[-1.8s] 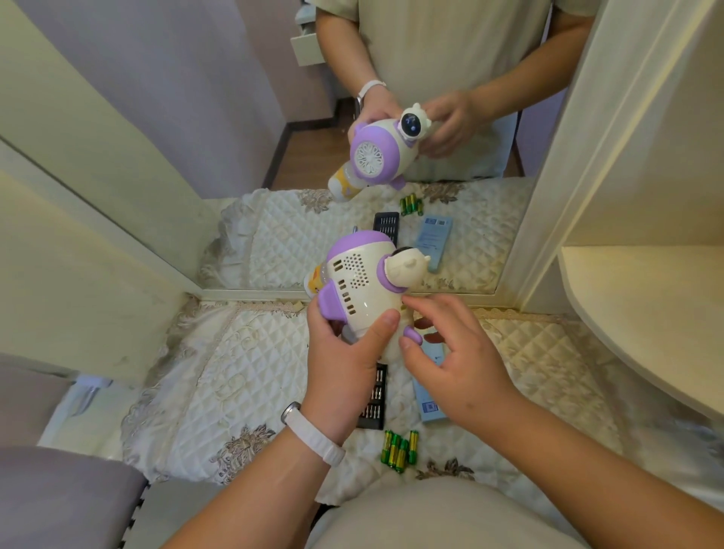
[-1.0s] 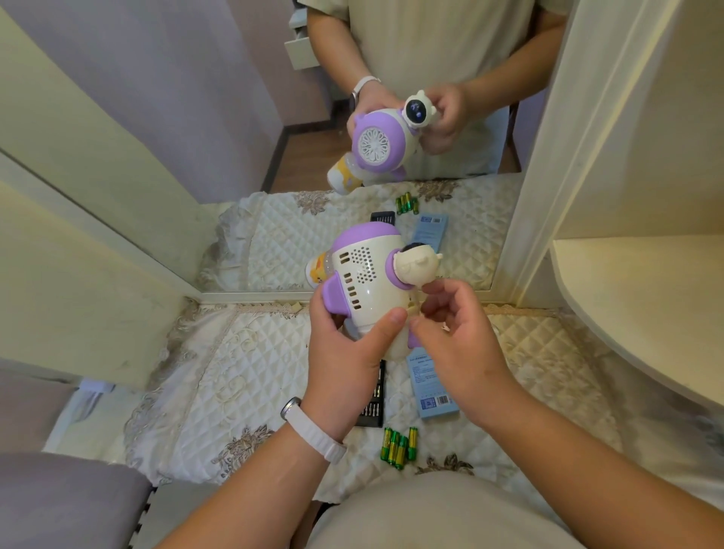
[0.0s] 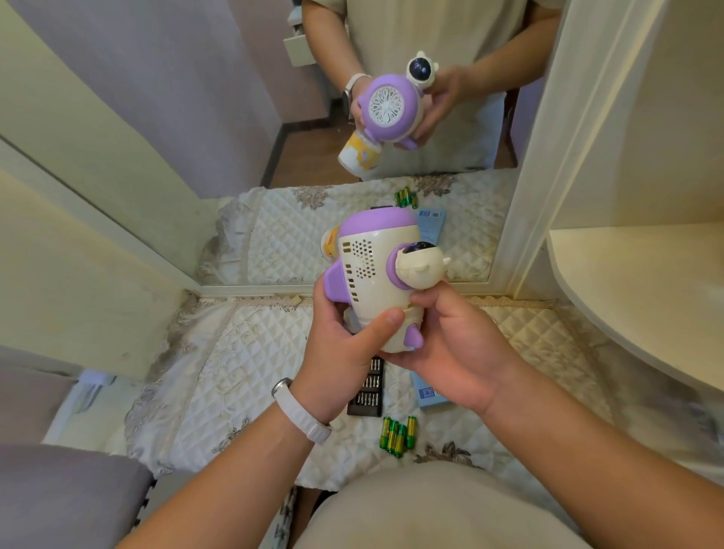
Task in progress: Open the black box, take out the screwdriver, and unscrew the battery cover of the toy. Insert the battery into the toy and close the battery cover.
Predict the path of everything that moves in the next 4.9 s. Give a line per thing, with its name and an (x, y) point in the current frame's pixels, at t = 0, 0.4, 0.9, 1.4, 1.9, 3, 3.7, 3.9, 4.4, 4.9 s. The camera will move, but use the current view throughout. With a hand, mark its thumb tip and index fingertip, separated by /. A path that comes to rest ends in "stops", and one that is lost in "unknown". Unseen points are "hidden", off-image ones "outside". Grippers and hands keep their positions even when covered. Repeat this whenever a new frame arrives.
white and purple bubble toy: (379, 275) (377, 312) (339, 312) (281, 296) (268, 293) (235, 294) (236, 293) (243, 291) (341, 298) (446, 298)
white battery cover with purple fin: (412, 331) (401, 358) (363, 356) (302, 334) (287, 323) (297, 324) (295, 327) hidden hidden hidden
bunch of green and yellow batteries: hidden hidden hidden hidden hidden (248, 317) (247, 319) (254, 323) (339, 339) (452, 359)
left hand: (397, 312)/(356, 271) (388, 343)/(357, 305) (347, 340)/(327, 308) (294, 315)/(274, 292) (278, 312)/(263, 291) (239, 306)/(232, 291) (242, 307)/(233, 291) (248, 311)/(241, 286) (351, 347)/(334, 280) (446, 367)/(425, 264)
right hand: (401, 300)/(380, 264) (390, 322)/(366, 307) (355, 327)/(334, 310) (289, 311)/(298, 309) (272, 324)/(293, 328) (297, 326)/(296, 329) (297, 327)/(301, 334) (296, 325)/(291, 330) (373, 320)/(351, 327) (461, 317)/(434, 312)

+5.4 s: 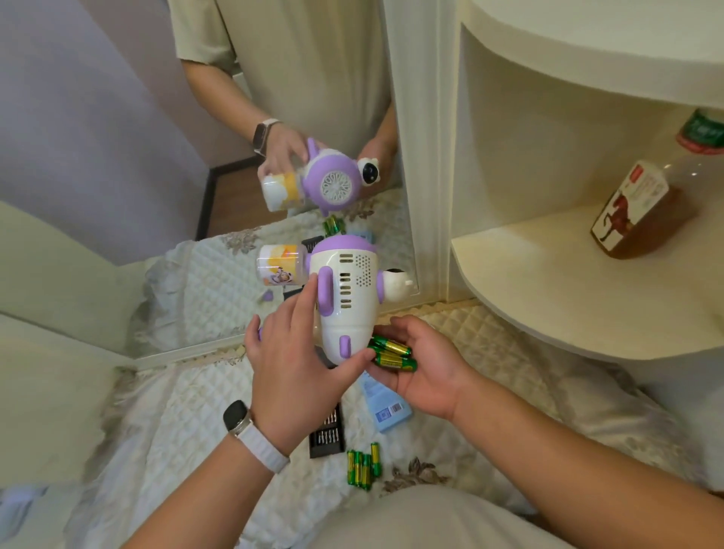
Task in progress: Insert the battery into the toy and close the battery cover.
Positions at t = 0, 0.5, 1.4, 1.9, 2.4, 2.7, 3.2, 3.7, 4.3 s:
white and purple bubble toy: (344, 294) (357, 309) (343, 314) (340, 325) (324, 321) (296, 352) (211, 419) (218, 405) (219, 391)
bunch of green and yellow batteries: (393, 354) (387, 360) (380, 370) (374, 371) (373, 371) (370, 391) (333, 431) (316, 476) (347, 451)
left hand: (372, 351)/(316, 275) (376, 365)/(333, 292) (367, 370)/(316, 303) (361, 376)/(316, 314) (351, 369)/(300, 309) (319, 391)/(272, 345) (226, 442)/(184, 428) (223, 441)/(195, 418) (230, 483)/(223, 466)
right hand: (386, 322)/(365, 333) (371, 323)/(348, 327) (364, 343)/(348, 347) (359, 338)/(339, 341) (354, 348)/(344, 353) (350, 379)/(340, 374) (310, 414)/(303, 417) (299, 452)/(299, 454) (325, 433)/(325, 435)

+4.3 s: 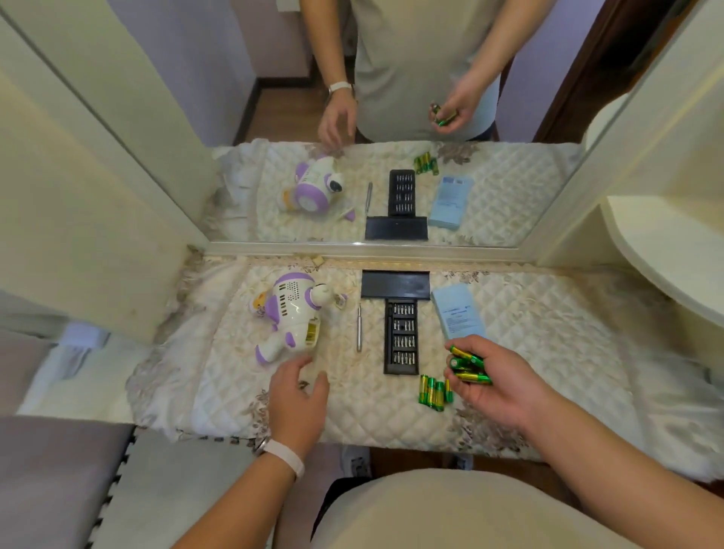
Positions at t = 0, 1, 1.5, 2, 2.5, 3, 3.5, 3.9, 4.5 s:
bunch of green and yellow batteries: (468, 366) (584, 342) (564, 305) (484, 299) (399, 317) (377, 307) (392, 291) (367, 282) (376, 291)
light blue cardboard box: (458, 315) (466, 304) (505, 282) (431, 296) (363, 309) (344, 297) (346, 292) (346, 302) (353, 305)
left hand: (324, 373)/(316, 356) (492, 322)/(465, 304) (516, 318)/(504, 273) (415, 332)/(425, 287) (377, 332)/(373, 272) (354, 323)/(358, 258) (350, 319)/(365, 253) (353, 320)/(367, 258) (364, 329)/(368, 250)
right hand: (448, 346)/(442, 348) (565, 324)/(565, 328) (547, 283)/(544, 287) (455, 274)/(456, 284) (370, 289)/(374, 301) (359, 281)/(354, 293) (376, 264)/(361, 269) (353, 257)/(371, 257) (351, 276)/(367, 268)

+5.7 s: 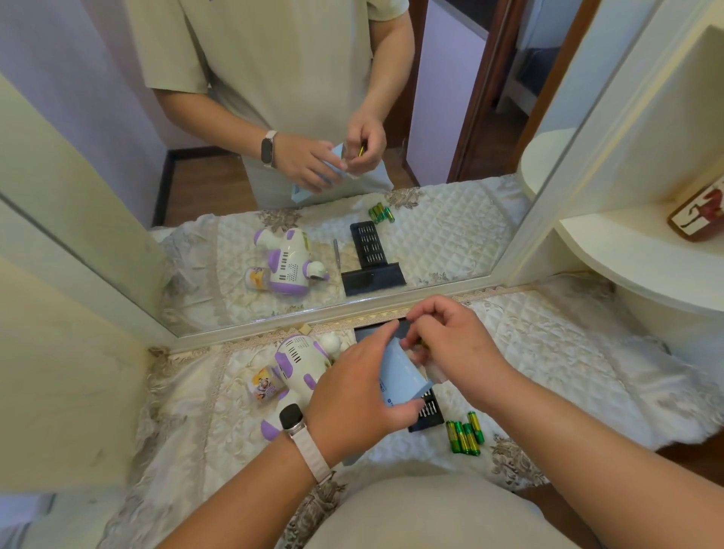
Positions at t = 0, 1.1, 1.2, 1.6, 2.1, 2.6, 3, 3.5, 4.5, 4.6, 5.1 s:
bunch of green and yellow batteries: (416, 346) (434, 348) (441, 341) (441, 359) hidden hidden hidden hidden hidden hidden hidden
light blue cardboard box: (399, 377) (405, 375) (404, 374) (402, 377) (400, 371) (437, 369) (487, 355) (525, 349) (481, 355) stops
left hand: (425, 401)/(399, 318) (427, 399)/(400, 315) (428, 397)/(401, 314) (428, 400)/(402, 320) (426, 396)/(398, 318) (461, 397)/(433, 315) (513, 379)/(484, 298) (557, 364)/(515, 294) (471, 339)/(463, 336) (468, 339)/(462, 336) (457, 390)/(454, 382)
right hand: (418, 324)/(409, 322) (420, 327)/(435, 337) (412, 339)/(430, 343) (411, 365)/(407, 346) (423, 368)/(415, 347) (464, 349)/(454, 353) (507, 335)/(509, 333) (544, 333)/(543, 338) (482, 320)/(480, 316) (479, 321)/(476, 317) (503, 358)/(498, 357)

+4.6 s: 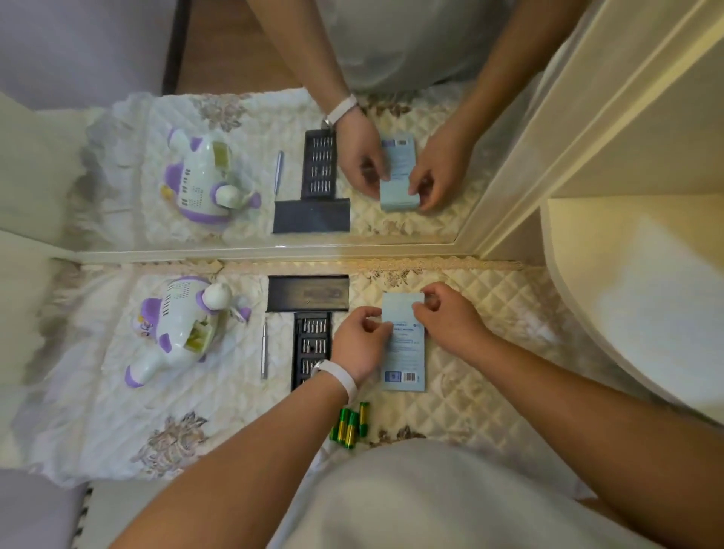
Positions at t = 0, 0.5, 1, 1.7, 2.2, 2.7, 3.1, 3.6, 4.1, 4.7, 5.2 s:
white and purple bubble toy: (185, 318) (185, 318) (185, 318) (185, 318) (185, 318) (185, 318) (189, 317) (202, 315) (181, 304) (149, 308) (136, 314)
pair of green and yellow batteries: (338, 427) (338, 427) (341, 422) (335, 424) (271, 400) (183, 385) (196, 372) (206, 367) (153, 358) (71, 363) (48, 371)
left hand: (389, 323)/(386, 316) (346, 382)/(347, 372) (334, 424)/(328, 421) (327, 432)/(324, 431) (262, 414)/(258, 411) (180, 401)/(178, 388) (140, 330)/(146, 315) (183, 326)/(164, 316) (118, 324)/(152, 307) (45, 356)/(107, 301) (35, 369)/(90, 321)
right hand: (414, 302)/(419, 293) (410, 364)/(408, 359) (343, 441)/(350, 404) (334, 439)/(343, 432) (263, 416)/(257, 393) (163, 396)/(156, 393) (182, 372)/(181, 371) (190, 369)/(193, 363) (142, 360)/(131, 356) (40, 375)/(63, 351) (9, 385)/(50, 361)

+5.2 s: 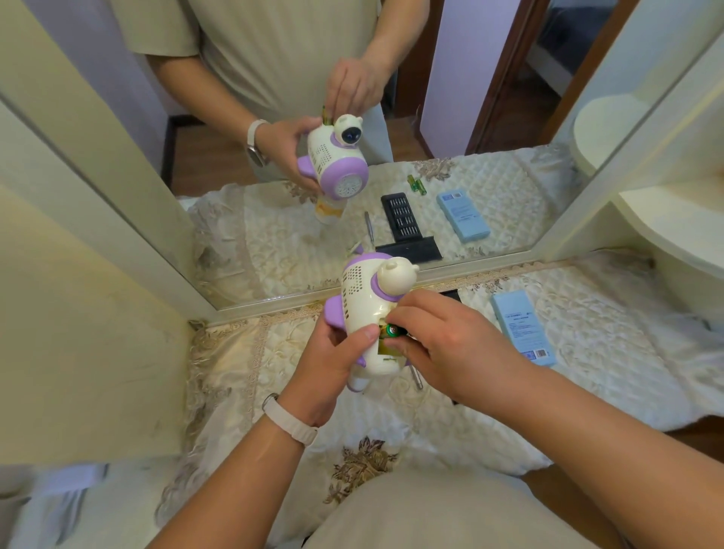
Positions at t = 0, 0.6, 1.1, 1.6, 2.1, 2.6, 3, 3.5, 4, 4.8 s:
white and purple bubble toy: (372, 314) (373, 310) (375, 309) (380, 315) (386, 321) (386, 327) (371, 323) (410, 336) (471, 340) (512, 304)
pair of green and yellow batteries: (391, 332) (395, 320) (405, 314) (428, 306) (416, 330) (409, 344) (387, 336) (431, 347) (509, 350) (569, 314)
pair of green and yellow batteries: hidden hidden hidden hidden hidden hidden hidden (513, 399) (511, 398) (663, 318)
left hand: (378, 334)/(370, 310) (379, 327)/(374, 301) (383, 322)/(375, 300) (389, 323)/(376, 305) (395, 333)/(389, 314) (395, 342)/(390, 321) (380, 333)/(367, 316) (428, 340)/(409, 325) (513, 340)/(481, 328) (582, 308)/(531, 299)
right hand: (389, 335)/(392, 324) (385, 331)/(385, 310) (391, 323)/(396, 313) (419, 309)/(428, 296) (407, 338)/(410, 320) (399, 347)/(403, 337) (423, 347)/(420, 337) (512, 405)/(518, 402) (519, 402)/(521, 399) (649, 319)/(684, 303)

